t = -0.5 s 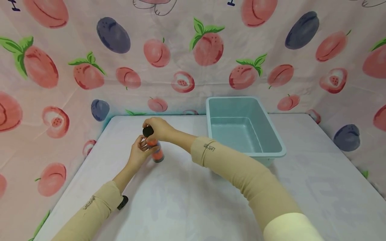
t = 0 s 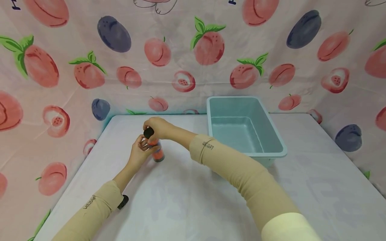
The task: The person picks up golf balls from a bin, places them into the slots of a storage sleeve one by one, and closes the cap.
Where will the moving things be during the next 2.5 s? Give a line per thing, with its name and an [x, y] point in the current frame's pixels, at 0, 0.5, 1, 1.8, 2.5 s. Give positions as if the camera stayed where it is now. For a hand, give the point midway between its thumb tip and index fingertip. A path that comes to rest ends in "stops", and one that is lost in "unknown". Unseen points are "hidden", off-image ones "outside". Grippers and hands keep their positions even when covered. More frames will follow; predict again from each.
right hand: [148, 136] [149, 138] [150, 138] [156, 135] [162, 138]

